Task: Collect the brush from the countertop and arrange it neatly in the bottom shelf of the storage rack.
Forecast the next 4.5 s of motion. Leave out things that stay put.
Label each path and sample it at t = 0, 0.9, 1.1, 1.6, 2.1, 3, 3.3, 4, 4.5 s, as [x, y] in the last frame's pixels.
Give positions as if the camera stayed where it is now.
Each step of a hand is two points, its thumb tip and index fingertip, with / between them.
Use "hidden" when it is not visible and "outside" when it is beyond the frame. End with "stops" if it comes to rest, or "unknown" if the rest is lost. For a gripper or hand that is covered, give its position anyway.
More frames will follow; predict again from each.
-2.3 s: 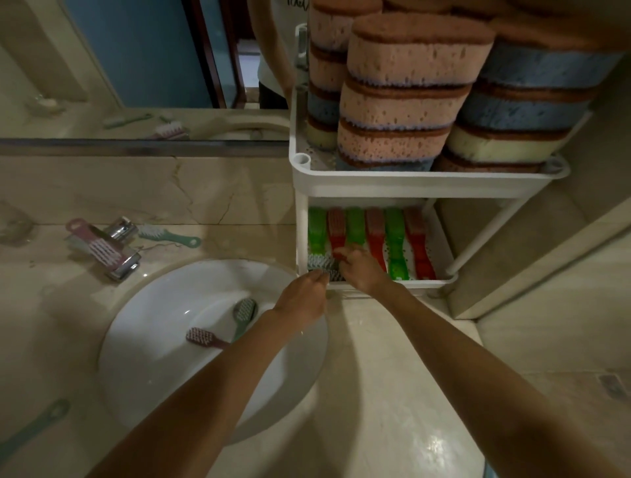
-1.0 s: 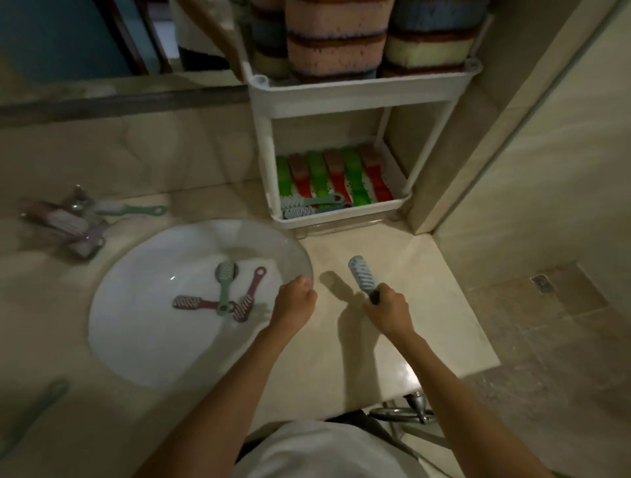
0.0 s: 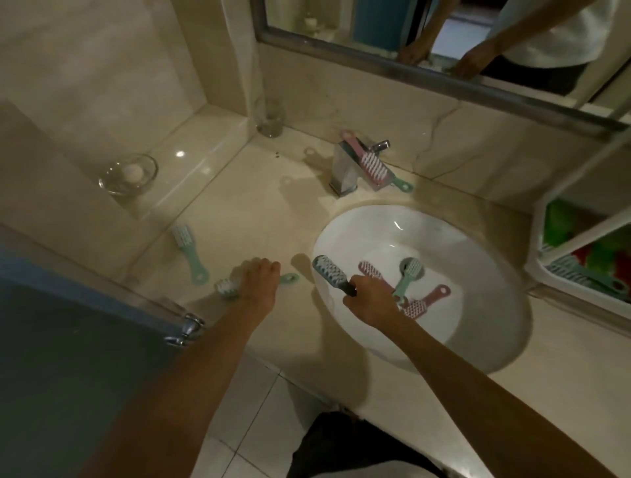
dark blue scrub brush: [337, 277] outside outside [583, 242] [574, 249] stops
mint green scrub brush: [254, 285] [570, 279] [597, 287] [564, 277] [568, 276] outside [627, 293] [605, 293] [605, 293]
gray-blue scrub brush: [582, 273] [582, 273] [582, 273] [582, 273] [582, 273] [582, 273] [582, 273] [603, 269] [596, 269]
left hand: [267, 278]/[274, 266] [573, 285]/[572, 274] [590, 289]/[595, 281] [561, 277]/[564, 261] [563, 276]/[565, 258] [625, 288]/[613, 263] [606, 287]/[599, 269] [577, 271]/[590, 262] [579, 268]/[589, 260]
right hand: [347, 291]/[349, 289] outside outside [602, 240]/[593, 237] [592, 254]/[576, 243] outside outside outside/[624, 286] [630, 292]/[611, 285]

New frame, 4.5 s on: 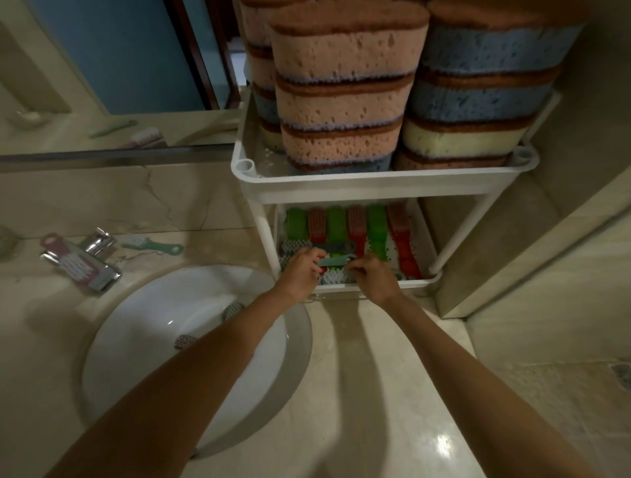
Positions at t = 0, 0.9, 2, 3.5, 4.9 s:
mint green scrub brush: hidden outside outside outside [288, 288]
pink scrub brush: [69, 260] [69, 260] [69, 260] [64, 270] [357, 270]
gray-blue scrub brush: [325, 261] [294, 263] stops
left hand: [312, 268]/[322, 255] [52, 399]/[71, 383] outside outside [304, 291]/[298, 295]
right hand: [352, 270]/[344, 268] [107, 377]/[94, 371] [23, 411]/[27, 411] [80, 281]/[82, 254] [360, 267]/[355, 262]

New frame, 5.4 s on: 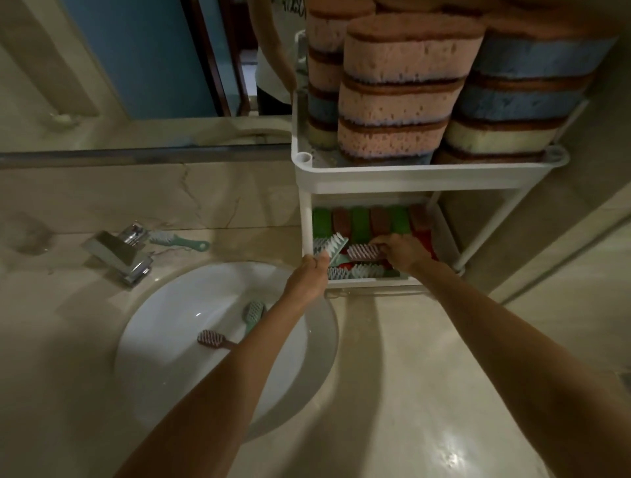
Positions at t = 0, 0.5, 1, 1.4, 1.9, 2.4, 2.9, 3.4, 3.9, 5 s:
mint green scrub brush: [330, 253] [340, 255] [343, 259] [368, 261] [372, 239] [365, 248] [367, 245] [360, 242] stops
mint green scrub brush: [252, 318] [252, 318] [252, 318] [252, 318] [252, 318] [252, 318] [252, 318] [252, 318] [252, 318] [274, 307]
pink scrub brush: [283, 335] [283, 335] [283, 335] [283, 335] [283, 335] [283, 335] [283, 335] [283, 335] [277, 345] [338, 303]
left hand: [324, 247]/[318, 261] [340, 260]/[337, 264] [337, 268]/[340, 258] [369, 257]/[368, 264] [340, 272]/[347, 244] [349, 267]/[351, 258] [341, 269]/[349, 252] [253, 319]/[259, 316] [230, 348]/[231, 345] [266, 314]/[266, 309]
right hand: [381, 247]/[367, 244] [380, 247]/[366, 246] [373, 254]/[358, 249] [369, 243]/[366, 239] [362, 232]/[360, 231] [368, 240]/[355, 235] [382, 251]/[366, 240] [314, 309]/[309, 304] [273, 346]/[265, 333] [331, 315]/[334, 297]

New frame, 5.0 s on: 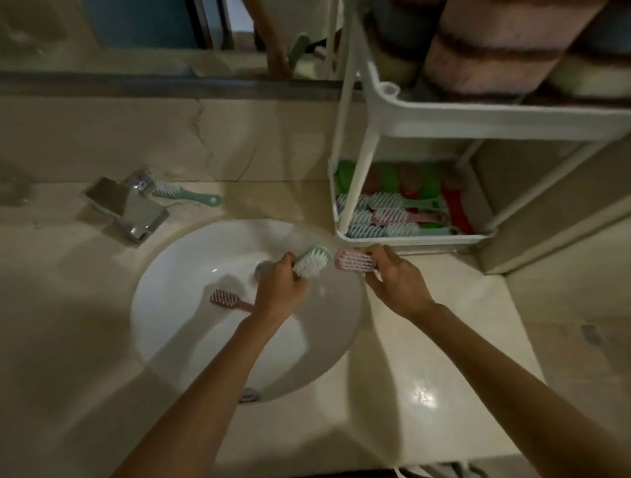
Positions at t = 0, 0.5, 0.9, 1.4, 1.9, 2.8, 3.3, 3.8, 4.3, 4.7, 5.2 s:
mint green scrub brush: [305, 266] [389, 220] [381, 213] [383, 212] [397, 213] [428, 197] [425, 210] [424, 211] [432, 214] stops
pink scrub brush: [367, 262] [438, 206] [428, 200] [426, 201] [423, 195] stops
left hand: [299, 273]/[298, 268] [398, 233]/[392, 237] [394, 218]/[387, 226] [393, 215]/[390, 222] [397, 216]/[396, 224] [398, 218]/[398, 205] [394, 225]/[394, 208] [391, 225]/[395, 209] stops
right hand: [368, 274]/[369, 256] [458, 210]/[449, 201] [433, 205]/[434, 187] [441, 202]/[433, 193] [425, 185]/[426, 192] [436, 205]/[432, 180] [445, 216]/[428, 201] [437, 221]/[429, 204] [453, 216]/[446, 213] [454, 207]/[443, 199] [451, 203]/[449, 200]

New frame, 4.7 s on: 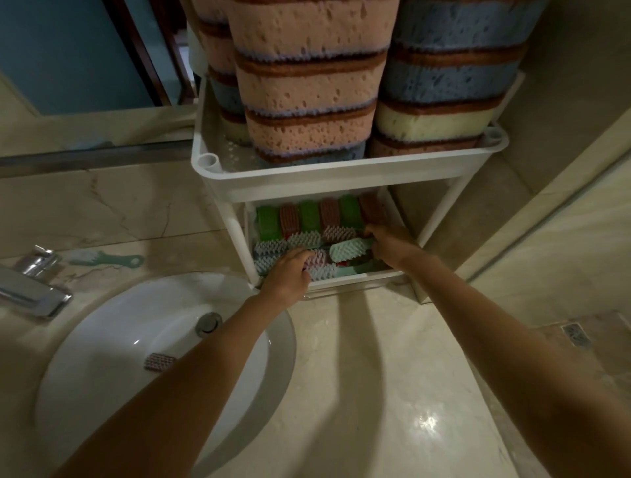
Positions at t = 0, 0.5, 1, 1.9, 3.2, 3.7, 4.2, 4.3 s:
left hand: [304, 268]/[313, 248] [303, 268]/[312, 248] [303, 267]/[311, 249] [337, 267]/[343, 252] [271, 295]/[280, 286] [142, 399]/[148, 395] [147, 383]/[150, 382] [148, 369]/[145, 370]
right hand: [374, 241]/[364, 233] [372, 236]/[373, 232] [366, 244]/[363, 239] [375, 239]/[377, 239] [312, 289]/[310, 284] [193, 374]/[203, 364] [182, 381]/[188, 363] [179, 378]/[185, 366]

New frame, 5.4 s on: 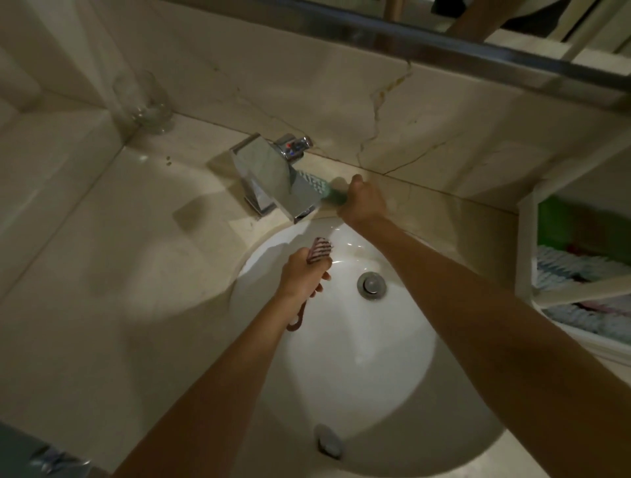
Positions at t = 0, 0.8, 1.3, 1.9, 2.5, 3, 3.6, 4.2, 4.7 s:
pink scrub brush: [309, 277] [497, 360] outside outside outside outside outside outside outside
mint green scrub brush: [330, 192] [531, 370] outside outside outside outside outside outside outside
left hand: [328, 255]/[324, 256] [513, 328]/[497, 308] outside outside outside outside outside outside outside
right hand: [344, 203]/[351, 187] [508, 378]/[529, 382] outside outside outside outside outside outside outside

